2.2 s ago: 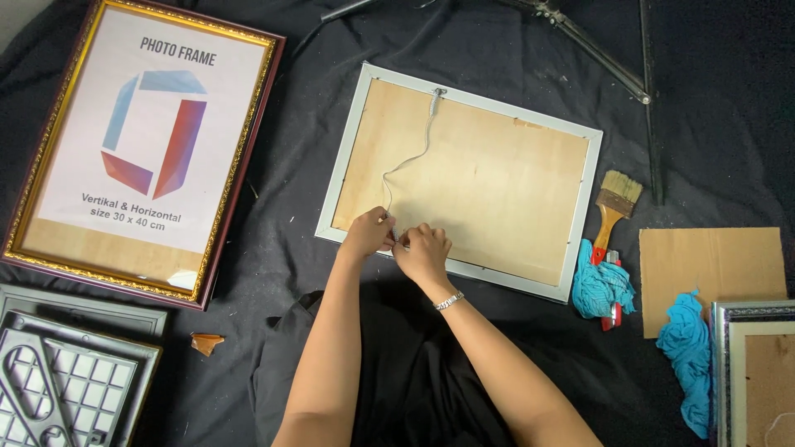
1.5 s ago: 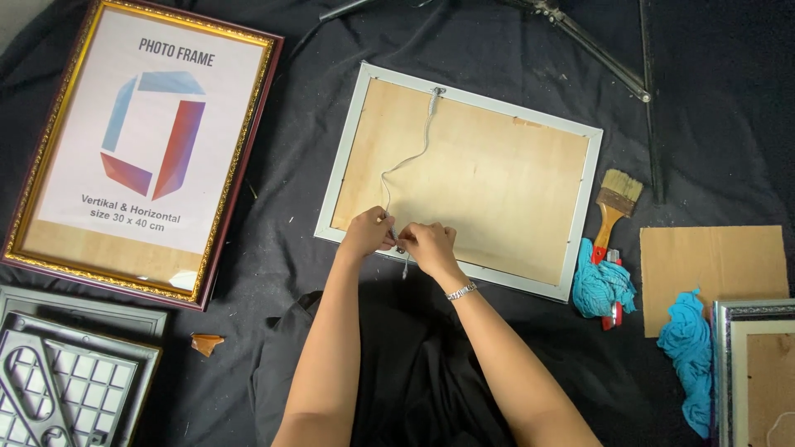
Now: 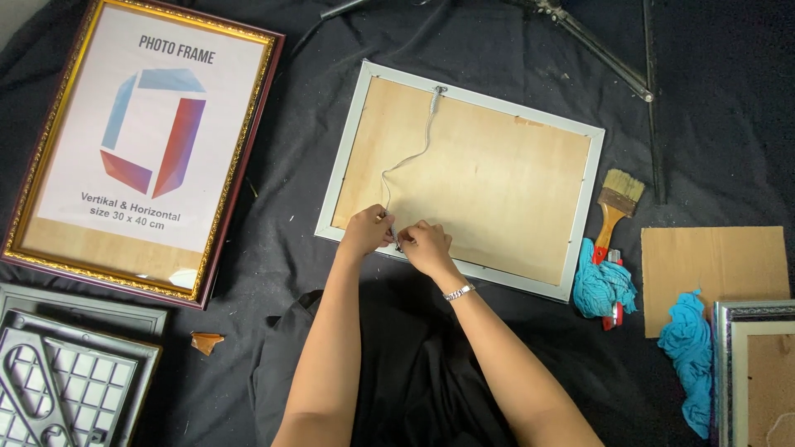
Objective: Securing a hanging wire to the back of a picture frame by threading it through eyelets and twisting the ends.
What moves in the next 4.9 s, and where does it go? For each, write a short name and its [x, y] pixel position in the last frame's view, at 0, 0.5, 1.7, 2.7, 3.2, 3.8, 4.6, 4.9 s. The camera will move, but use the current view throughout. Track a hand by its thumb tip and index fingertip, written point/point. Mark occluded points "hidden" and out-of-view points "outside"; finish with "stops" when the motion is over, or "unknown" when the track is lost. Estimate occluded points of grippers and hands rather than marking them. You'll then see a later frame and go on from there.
left hand: [395, 221]/[392, 223] [395, 223]/[393, 225] [401, 223]/[395, 225] [380, 203]/[387, 218] [387, 227]/[393, 229] [396, 228]/[392, 229] [391, 246]/[391, 232] [382, 231]/[388, 227]

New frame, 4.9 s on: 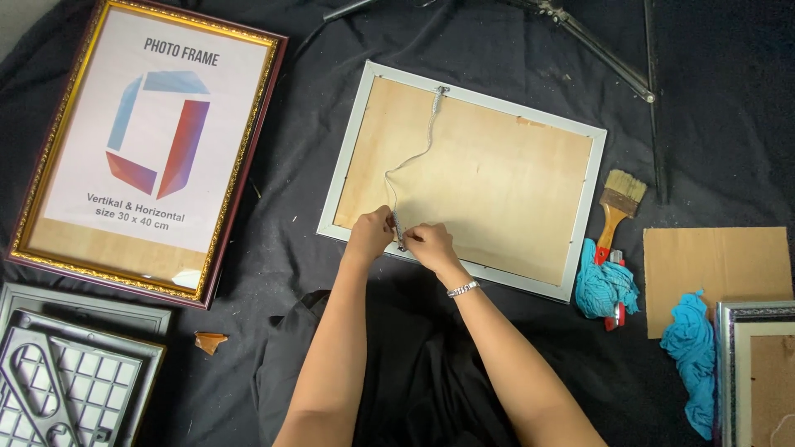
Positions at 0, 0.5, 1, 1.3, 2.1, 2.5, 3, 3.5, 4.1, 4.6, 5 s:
grey hanging wire: [390, 171] [389, 169] [390, 170] [388, 169] [390, 171] [403, 173] [403, 172] [395, 167] [363, 172] [356, 140] [347, 145]
left hand: [384, 232]/[390, 229] [392, 243]/[393, 245] [392, 238]/[389, 237] [402, 244]/[396, 231] [387, 202]/[387, 203] [403, 210]/[402, 208] [405, 205]/[406, 206] [395, 195]/[395, 198] [356, 185]/[360, 187] [349, 142]/[331, 132] [345, 149]/[336, 145]
right hand: [403, 235]/[404, 236] [403, 235]/[403, 241] [402, 234]/[401, 242] [401, 232]/[400, 240] [399, 240]/[400, 240] [400, 218]/[396, 214] [397, 219]/[396, 220] [393, 224]/[392, 221] [416, 206]/[419, 200] [437, 203]/[435, 198] [448, 200]/[447, 197]

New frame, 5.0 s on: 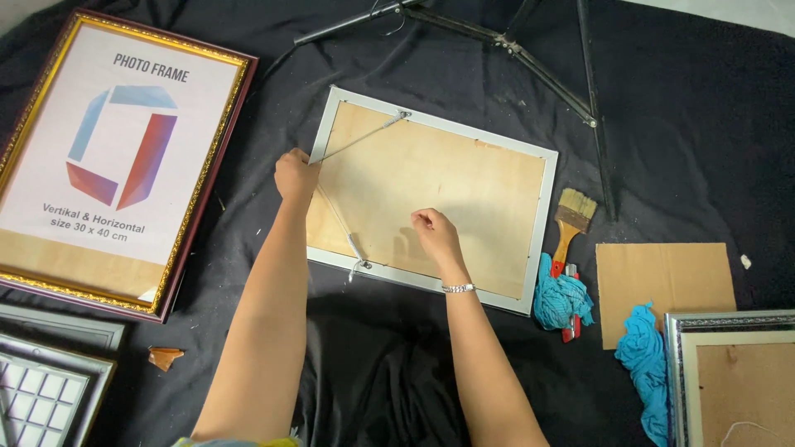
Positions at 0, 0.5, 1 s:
grey hanging wire: [316, 164] [322, 192] [322, 192]
left hand: [315, 168]/[306, 164] [342, 210]/[309, 192] [417, 338]/[423, 288]
right hand: [412, 219]/[412, 216] [480, 198]/[476, 190] [566, 245]/[574, 244]

